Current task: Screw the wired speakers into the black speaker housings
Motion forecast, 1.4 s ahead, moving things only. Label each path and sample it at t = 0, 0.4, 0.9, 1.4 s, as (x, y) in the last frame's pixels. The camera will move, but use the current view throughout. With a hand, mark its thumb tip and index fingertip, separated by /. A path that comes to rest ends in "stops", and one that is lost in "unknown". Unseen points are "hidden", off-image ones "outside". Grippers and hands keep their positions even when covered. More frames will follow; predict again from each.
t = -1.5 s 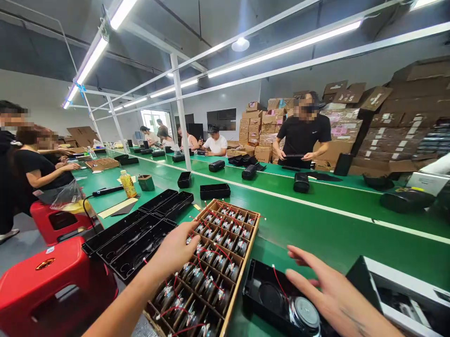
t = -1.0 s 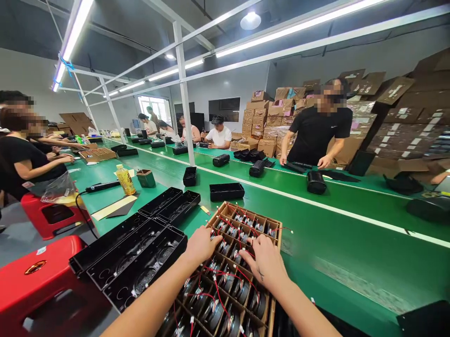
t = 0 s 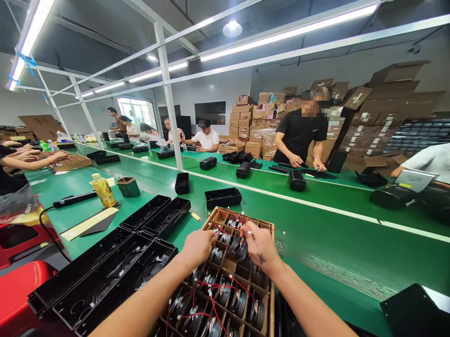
bunch of wired speakers: (240, 247) (273, 239) hidden hidden
bunch of wired speakers: (214, 253) (214, 237) outside hidden
left hand: (215, 242)/(211, 236) (219, 226)/(214, 224) unknown
right hand: (235, 232)/(239, 235) (280, 203)/(277, 221) unknown

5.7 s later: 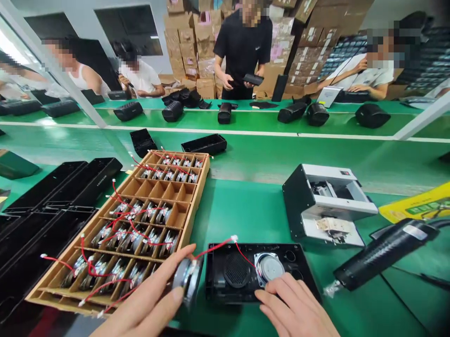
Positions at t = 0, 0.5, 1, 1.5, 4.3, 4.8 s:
round speaker with red wire: (187, 279) (228, 279) (245, 272) (245, 268) (280, 280) (280, 280)
round speaker with red wire: (270, 269) (270, 269) (270, 270) (271, 269) (317, 287) (317, 287)
black electric screwdriver: (381, 255) (381, 255) (381, 255) (381, 255) outside outside
left hand: (174, 283)/(186, 245) (221, 292)/(234, 268) (238, 287)/(245, 274) (238, 284)/(249, 265) unknown
right hand: (268, 301)/(260, 299) (247, 257)/(253, 267) (277, 276)/(272, 275) (277, 273)/(274, 275) outside/(434, 182) unknown

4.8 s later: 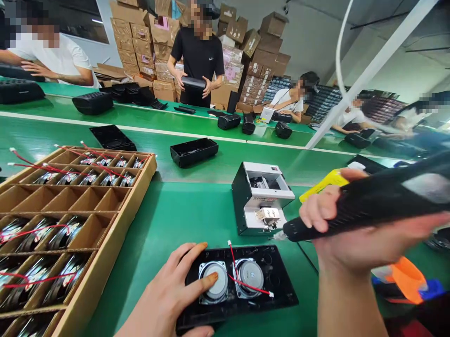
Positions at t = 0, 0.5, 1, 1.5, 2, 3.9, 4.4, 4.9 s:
black electric screwdriver: (373, 203) (331, 206) (294, 209) (289, 210) (263, 217) hidden (265, 228) (256, 224)
left hand: (204, 319)/(216, 280) (205, 320)/(219, 282) (207, 318)/(219, 283) (206, 316)/(219, 283) (205, 318)/(219, 284) outside/(224, 293) outside/(225, 294) outside/(225, 294)

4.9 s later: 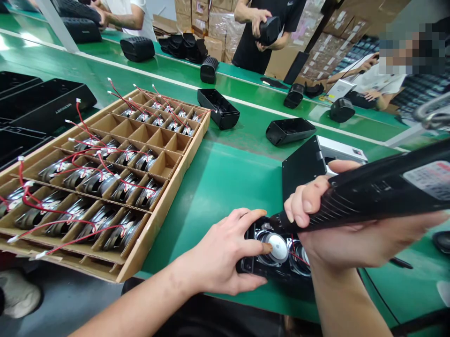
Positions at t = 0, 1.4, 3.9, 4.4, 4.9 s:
black electric screwdriver: (373, 192) hidden hidden outside hidden
left hand: (261, 283)/(273, 252) (256, 267)/(270, 248) (270, 283)/(271, 251) (267, 283)/(271, 253) (262, 272)/(268, 244)

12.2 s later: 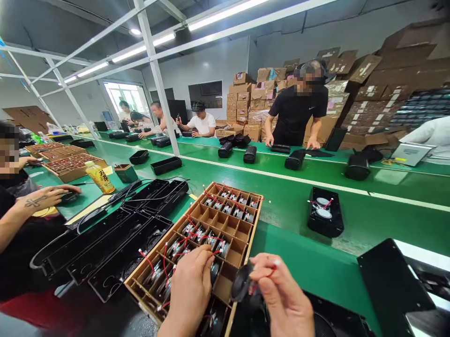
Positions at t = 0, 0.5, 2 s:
round speaker with red wire: (213, 271) outside outside
left hand: (207, 258)/(214, 262) outside outside
right hand: (263, 281)/(251, 283) outside unknown

